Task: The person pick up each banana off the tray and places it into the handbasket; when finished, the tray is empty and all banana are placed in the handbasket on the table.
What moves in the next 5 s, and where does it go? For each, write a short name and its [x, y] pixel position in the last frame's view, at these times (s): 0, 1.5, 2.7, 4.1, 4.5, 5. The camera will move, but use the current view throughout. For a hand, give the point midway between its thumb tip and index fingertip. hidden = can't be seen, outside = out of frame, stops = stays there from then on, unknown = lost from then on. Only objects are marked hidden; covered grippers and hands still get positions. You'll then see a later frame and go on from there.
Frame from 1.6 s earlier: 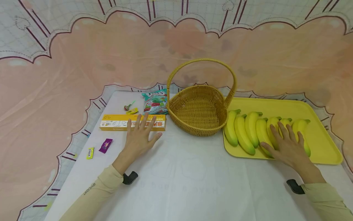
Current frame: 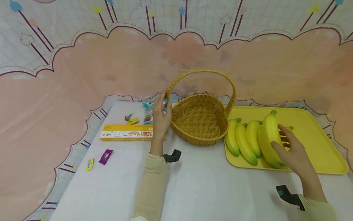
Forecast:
yellow banana: [271, 135] [183, 122] stops
yellow banana: [284, 144] [284, 144] [284, 144] [254, 127] [233, 129] [210, 126]
right hand: [271, 133] [181, 117] [274, 127] [256, 123] [230, 127] [203, 116]

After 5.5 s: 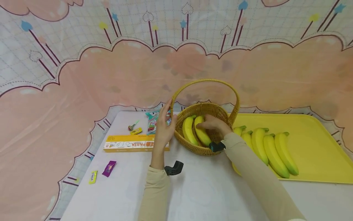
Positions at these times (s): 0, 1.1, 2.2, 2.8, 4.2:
yellow banana: [283, 152] [283, 152] [283, 153] [261, 149] [208, 132]
right hand: [197, 120] [226, 124] [281, 144] [259, 141] [203, 120]

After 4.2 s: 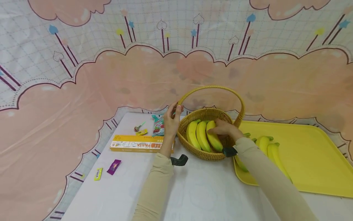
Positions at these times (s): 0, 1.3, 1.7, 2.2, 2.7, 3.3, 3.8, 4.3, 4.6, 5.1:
yellow banana: [275, 158] [275, 158] [279, 164] [279, 164] [274, 159] [253, 153] [232, 139] [211, 130] [200, 130] [190, 133]
right hand: [208, 125] [257, 140] [271, 150] [273, 151] [269, 147] [248, 141] [227, 128] [208, 118] [197, 120] [187, 126]

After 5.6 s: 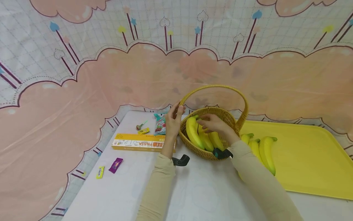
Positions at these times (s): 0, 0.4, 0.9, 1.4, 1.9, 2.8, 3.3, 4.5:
yellow banana: [266, 153] [266, 153] [266, 153] [266, 153] [276, 155] [261, 152] [249, 151] [208, 130]
left hand: [178, 104] [178, 104] [178, 104] [178, 104] [178, 104] [178, 104] [176, 109] [176, 111]
right hand: [196, 119] [216, 121] [252, 133] [265, 145] [266, 148] [252, 148] [243, 149] [206, 125]

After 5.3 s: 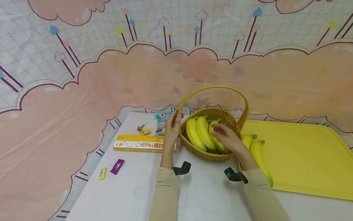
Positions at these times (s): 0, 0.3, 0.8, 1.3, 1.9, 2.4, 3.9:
yellow banana: [258, 158] [258, 158] [258, 158] [260, 160] [260, 155] [248, 147] [213, 131]
right hand: [209, 129] [229, 131] [258, 146] [254, 150] [252, 143] [241, 138] [209, 120]

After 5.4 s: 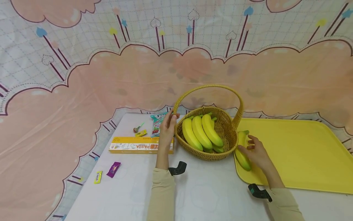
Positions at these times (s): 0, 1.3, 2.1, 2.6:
yellow banana: [241, 150] [249, 152] [233, 138] hidden
right hand: [239, 141] [246, 145] [232, 131] unknown

